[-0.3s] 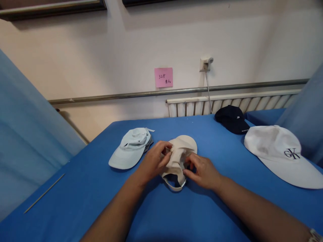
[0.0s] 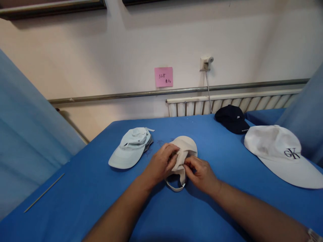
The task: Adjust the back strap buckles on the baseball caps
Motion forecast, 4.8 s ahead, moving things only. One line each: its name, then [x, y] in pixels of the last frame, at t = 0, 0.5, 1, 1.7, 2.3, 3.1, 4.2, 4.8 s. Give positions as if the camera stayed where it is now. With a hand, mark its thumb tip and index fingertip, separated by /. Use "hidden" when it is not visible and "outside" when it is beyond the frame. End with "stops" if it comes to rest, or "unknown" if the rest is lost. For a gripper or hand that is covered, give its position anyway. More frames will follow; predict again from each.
beige baseball cap: [181, 157] [182, 160] [181, 162] [179, 161] [189, 157] [192, 151] [185, 153] [183, 155]
left hand: [175, 156]/[180, 151] [173, 159]/[180, 154] [173, 160]/[180, 156] [168, 159]/[173, 151] [186, 181]/[178, 177] [178, 164]/[175, 162] [155, 153]/[154, 153] [153, 147]/[153, 148]
right hand: [186, 167]/[184, 167] [192, 170]/[194, 171] [183, 183]/[188, 186] [192, 155]/[192, 156] [204, 147]/[205, 147] [208, 147]/[209, 147] [209, 142]/[212, 142] [206, 143]/[208, 147]

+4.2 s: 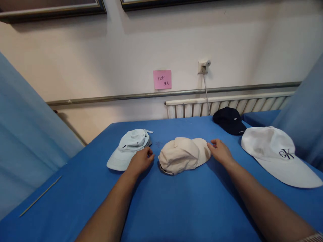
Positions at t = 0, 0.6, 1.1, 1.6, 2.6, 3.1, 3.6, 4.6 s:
beige baseball cap: [184, 155] [182, 156] [201, 121] [205, 119] [204, 122] stops
pale blue baseball cap: [129, 148] [129, 148] [129, 148] [129, 148] [129, 148] [130, 145] [175, 150] [182, 149]
left hand: [154, 155]/[153, 155] [152, 149]/[152, 150] [172, 163]/[174, 159] [171, 161]/[173, 159] [160, 155]/[162, 149] [133, 147]/[135, 144] [154, 151]/[159, 145] [176, 159]/[178, 153]
right hand: [207, 144]/[210, 143] [204, 145]/[206, 149] [213, 131]/[216, 132] [212, 126]/[212, 126] unknown

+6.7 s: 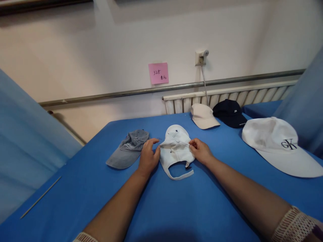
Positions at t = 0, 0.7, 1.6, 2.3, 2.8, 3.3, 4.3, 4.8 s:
left hand: [159, 147]/[160, 143] [168, 155]/[172, 150] [178, 160]/[182, 159] [176, 165]/[182, 158] [178, 166]/[183, 159] [179, 161]/[181, 160] stops
right hand: [190, 146]/[189, 146] [189, 150]/[185, 146] [183, 162]/[179, 159] [183, 162]/[181, 158] [184, 162]/[181, 158] [184, 159]/[181, 157] [183, 168]/[180, 161] [182, 167]/[180, 162]

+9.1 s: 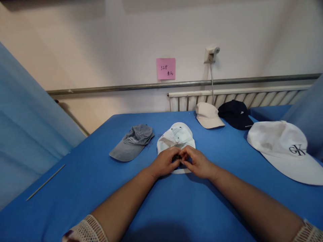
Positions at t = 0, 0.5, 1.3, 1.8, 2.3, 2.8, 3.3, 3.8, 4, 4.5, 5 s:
left hand: [179, 162]/[184, 157] [182, 161]/[184, 157] [183, 161]/[183, 158] [182, 162]/[187, 159] [182, 161]/[187, 159] [182, 161]/[187, 160] [188, 172]/[187, 167] [180, 157]/[179, 158] [183, 158]/[182, 158] [183, 159]/[183, 164] [184, 161]/[183, 165]
right hand: [184, 162]/[181, 157] [182, 162]/[181, 154] [185, 161]/[184, 158] [192, 160]/[189, 158] [190, 161]/[186, 157] [189, 162]/[187, 159] [191, 159]/[188, 158] [189, 159]/[188, 157] [189, 159]/[188, 157] [188, 161]/[186, 159] [188, 163]/[186, 161]

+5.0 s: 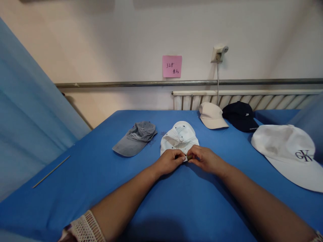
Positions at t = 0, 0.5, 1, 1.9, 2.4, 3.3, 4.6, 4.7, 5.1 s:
left hand: [186, 159]/[186, 163] [185, 158]/[186, 162] [185, 158]/[185, 161] [185, 158]/[185, 161] [185, 155]/[184, 156] [186, 157]/[184, 155] [186, 157]/[184, 157] [185, 158]/[185, 157] [185, 157]/[184, 161]

